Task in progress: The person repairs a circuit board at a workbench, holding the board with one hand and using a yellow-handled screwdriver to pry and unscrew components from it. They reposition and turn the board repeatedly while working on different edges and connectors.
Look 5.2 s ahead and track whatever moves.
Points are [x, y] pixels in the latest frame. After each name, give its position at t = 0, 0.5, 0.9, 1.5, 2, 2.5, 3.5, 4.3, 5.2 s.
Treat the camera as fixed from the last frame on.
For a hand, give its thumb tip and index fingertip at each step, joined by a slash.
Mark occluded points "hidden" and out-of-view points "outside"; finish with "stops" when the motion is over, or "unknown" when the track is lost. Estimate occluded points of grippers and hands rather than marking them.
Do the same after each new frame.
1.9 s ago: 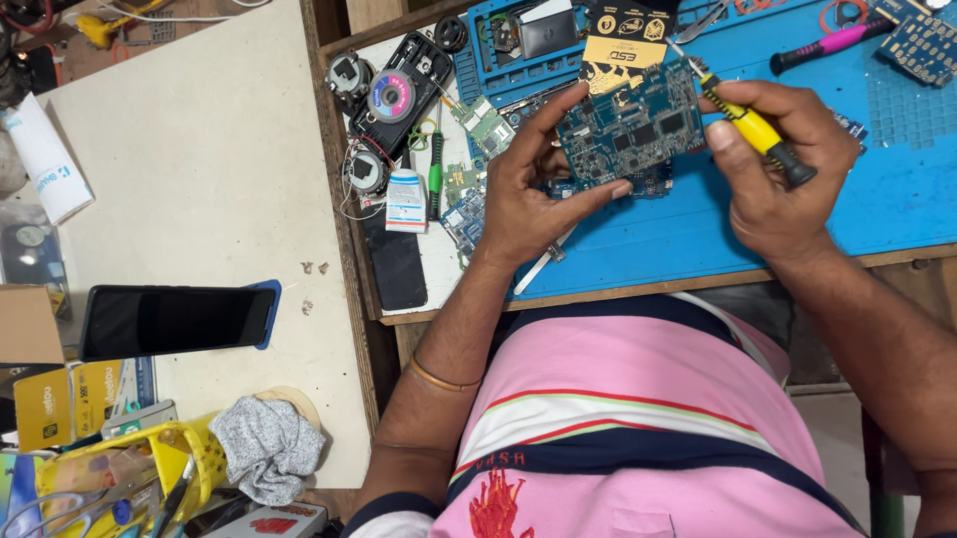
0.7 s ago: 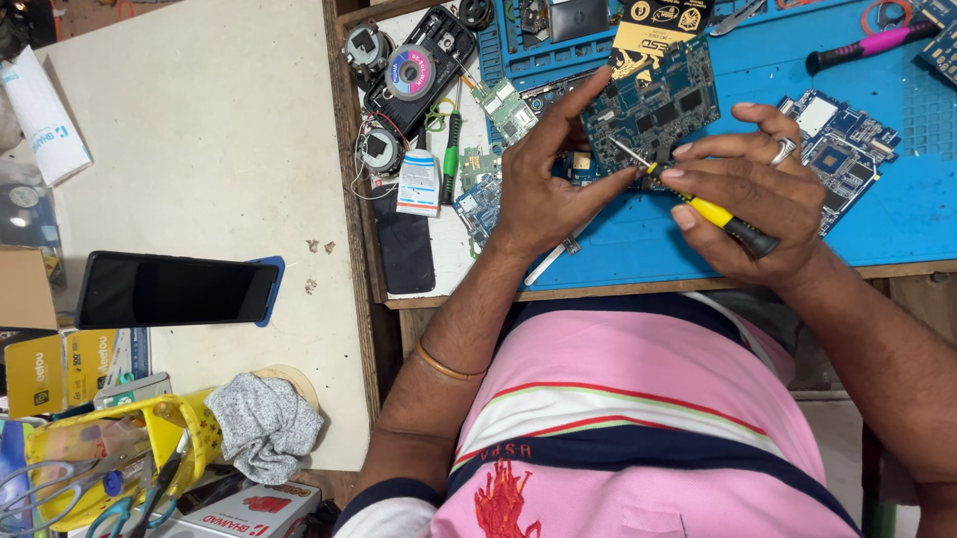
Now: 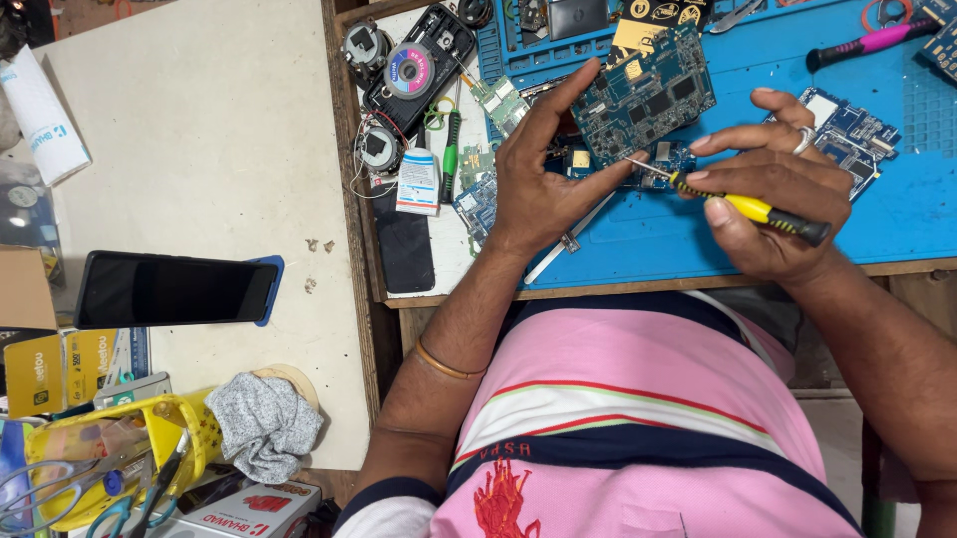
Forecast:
dark teal circuit board: [643, 96] [637, 92] [632, 86] [628, 84] [630, 85] [631, 85] [637, 94] [625, 82] [633, 91]
yellow-handled screwdriver: [736, 203] [737, 196] [733, 190] [738, 182] [739, 181] [758, 166] [744, 183] [727, 189] [716, 189]
left hand: [640, 166]/[592, 78] [636, 161]/[585, 65] [633, 158]/[577, 60] [629, 157]/[573, 71] [631, 159]/[578, 62] [629, 158]/[579, 63] [632, 159]/[586, 65] [622, 154]/[570, 61] [630, 158]/[587, 64]
right hand: [708, 195]/[697, 185] [715, 188]/[704, 176] [709, 185]/[704, 169] [713, 180]/[712, 156] [712, 179]/[709, 153] [734, 160]/[730, 137] [715, 178]/[717, 154] [700, 187]/[703, 165] [690, 185]/[692, 164]

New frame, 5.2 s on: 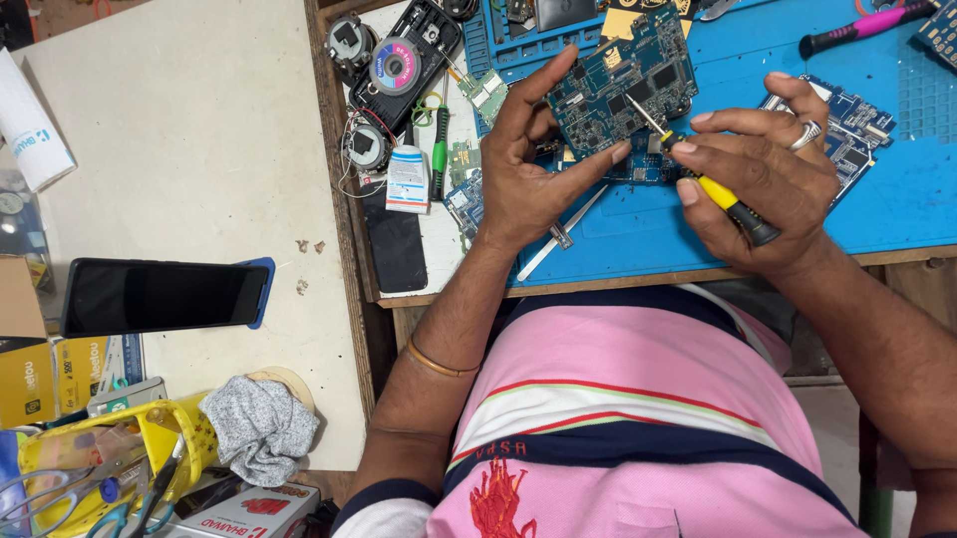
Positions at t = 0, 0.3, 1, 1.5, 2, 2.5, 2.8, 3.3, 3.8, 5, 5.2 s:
yellow-handled screwdriver: [707, 182] [706, 184] [734, 172] [742, 163] [733, 167] [738, 161] [762, 152] [815, 105] [800, 123] [788, 131] [789, 128]
left hand: [619, 152]/[572, 57] [614, 147]/[561, 52] [615, 152]/[561, 57] [614, 151]/[560, 58] [613, 150]/[557, 60] [616, 151]/[571, 69] [620, 154]/[582, 70] [621, 154]/[584, 74] [617, 154]/[567, 63] [614, 154]/[562, 53] [612, 155]/[558, 61]
right hand: [681, 179]/[682, 157] [682, 183]/[681, 162] [711, 170]/[704, 145] [717, 156]/[715, 136] [704, 162]/[704, 141] [710, 157]/[712, 136] [736, 143]/[728, 122] [816, 92]/[789, 95] [790, 119]/[772, 102] [776, 123]/[760, 112] [777, 121]/[761, 107]

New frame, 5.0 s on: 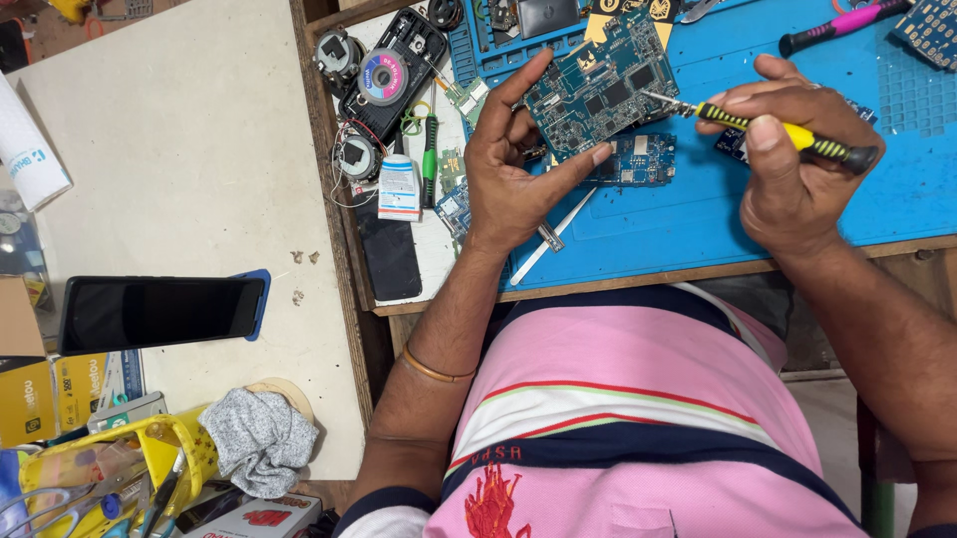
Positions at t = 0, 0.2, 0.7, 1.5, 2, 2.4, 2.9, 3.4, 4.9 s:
dark teal circuit board: [601, 90] [599, 88] [594, 84] [596, 85] [607, 93] [603, 92] [614, 105] [588, 75] [649, 139]
yellow-handled screwdriver: [769, 129] [769, 126] [775, 128] [768, 131] [757, 139] [752, 144] [756, 147] [782, 123] [762, 95]
left hand: [601, 157]/[546, 59] [600, 157]/[543, 67] [594, 154]/[541, 60] [596, 155]/[541, 53] [602, 157]/[557, 65] [604, 156]/[554, 57] [613, 168]/[572, 65] [590, 142]/[530, 43] [617, 200]/[603, 89]
right hand: [756, 121]/[741, 111] [757, 119]/[742, 106] [765, 127]/[748, 107] [757, 132]/[742, 109] [737, 138]/[726, 115] [734, 137]/[720, 124] [737, 138]/[720, 130] [761, 125]/[744, 107] [692, 201]/[735, 97]

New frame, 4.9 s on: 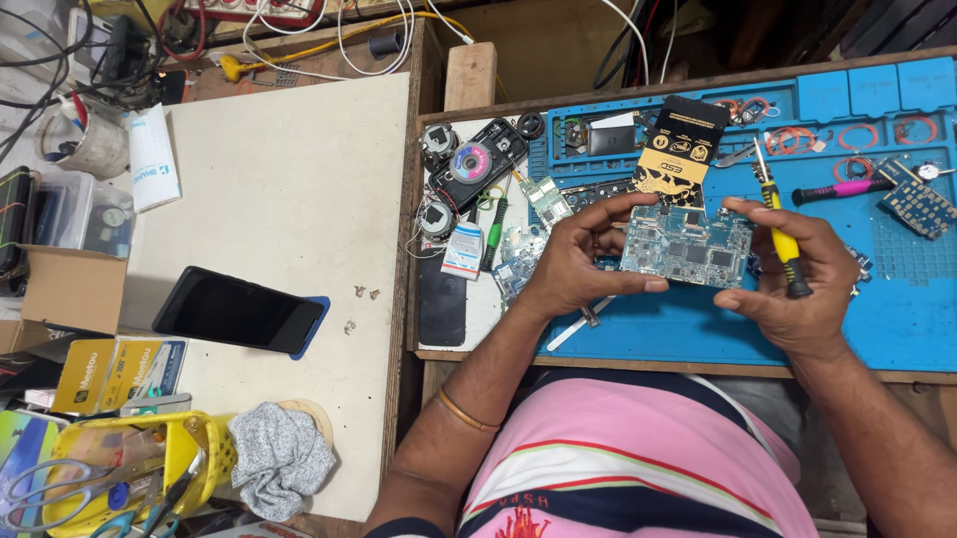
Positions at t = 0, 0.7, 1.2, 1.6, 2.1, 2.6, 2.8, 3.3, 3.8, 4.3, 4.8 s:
dark teal circuit board: [686, 245] [675, 239] [677, 234] [683, 239] [686, 236] [682, 228] [676, 221] [675, 221] [680, 229] [665, 251] [668, 255]
yellow-handled screwdriver: [779, 227] [765, 225] [768, 242] [770, 240] [771, 217] [774, 215] [767, 215] [765, 215] [769, 218] [723, 237] [723, 238]
left hand: [655, 289]/[653, 202] [650, 272]/[651, 203] [635, 251]/[640, 224] [647, 259]/[646, 232] [656, 282]/[647, 182] [645, 255]/[635, 187] [632, 239]/[628, 185] [636, 245]/[627, 184] [641, 269]/[633, 184] [648, 307]/[650, 221] [637, 304]/[650, 227]
right hand: [718, 299]/[758, 225] [696, 278]/[739, 214] [716, 259]/[740, 232] [722, 255]/[743, 230] [736, 236]/[746, 191] [750, 240]/[755, 188] [737, 254]/[746, 184] [732, 257]/[745, 184] [699, 273]/[749, 188] [668, 296]/[705, 211] [670, 294]/[705, 211]

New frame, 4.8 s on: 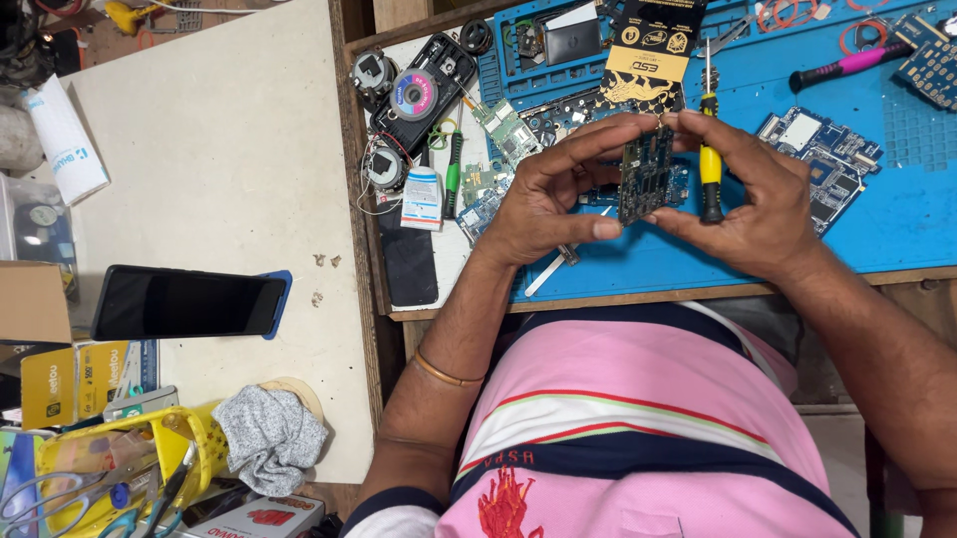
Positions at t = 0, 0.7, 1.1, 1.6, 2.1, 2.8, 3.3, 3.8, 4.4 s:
dark teal circuit board: [646, 175] [657, 142] [645, 145] [669, 135] [661, 137] [659, 139] [660, 144] [658, 151] [658, 158]
yellow-handled screwdriver: [709, 145] [732, 130] [722, 147] [753, 138] [742, 145] [738, 151] [737, 154] stops
left hand: [614, 237]/[621, 145] [614, 193]/[603, 147] [587, 153]/[579, 117] [646, 210]/[606, 106] [655, 232]/[599, 101] [649, 226]/[598, 102] [650, 231]/[607, 100] [653, 237]/[608, 106] [653, 246]/[622, 105]
right hand: [653, 218]/[685, 115] [650, 206]/[708, 97] [673, 187]/[692, 124] [721, 144]/[708, 130] [710, 155]/[698, 130] [706, 163]/[691, 140] [705, 165]/[690, 145] [702, 169]/[688, 148] [705, 173]/[686, 155]

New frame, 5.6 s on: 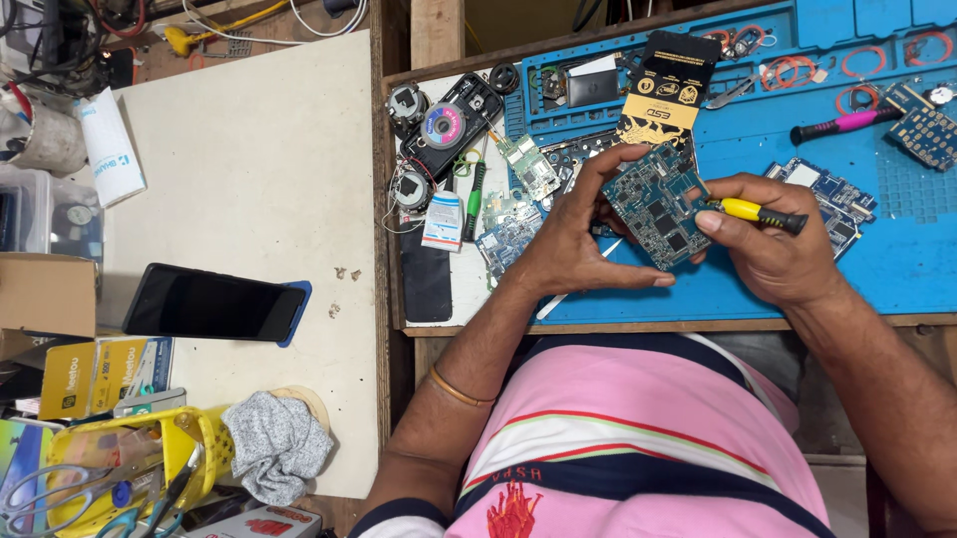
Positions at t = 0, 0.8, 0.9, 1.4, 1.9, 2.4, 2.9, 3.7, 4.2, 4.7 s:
dark teal circuit board: [658, 206] [656, 211] [659, 207] [681, 177] [677, 181] [676, 182] stops
yellow-handled screwdriver: [734, 206] [729, 210] [732, 206] [751, 193] stops
left hand: [662, 286]/[642, 148] [662, 288]/[638, 153] [663, 287]/[636, 157] [664, 264]/[624, 137] [663, 269]/[625, 140] [663, 270]/[620, 143] [663, 268]/[620, 146] [664, 276]/[627, 145] stops
right hand: [707, 219]/[690, 200] [703, 222]/[687, 205] [705, 220]/[690, 201] [720, 201]/[708, 179] [717, 205]/[707, 181] stops

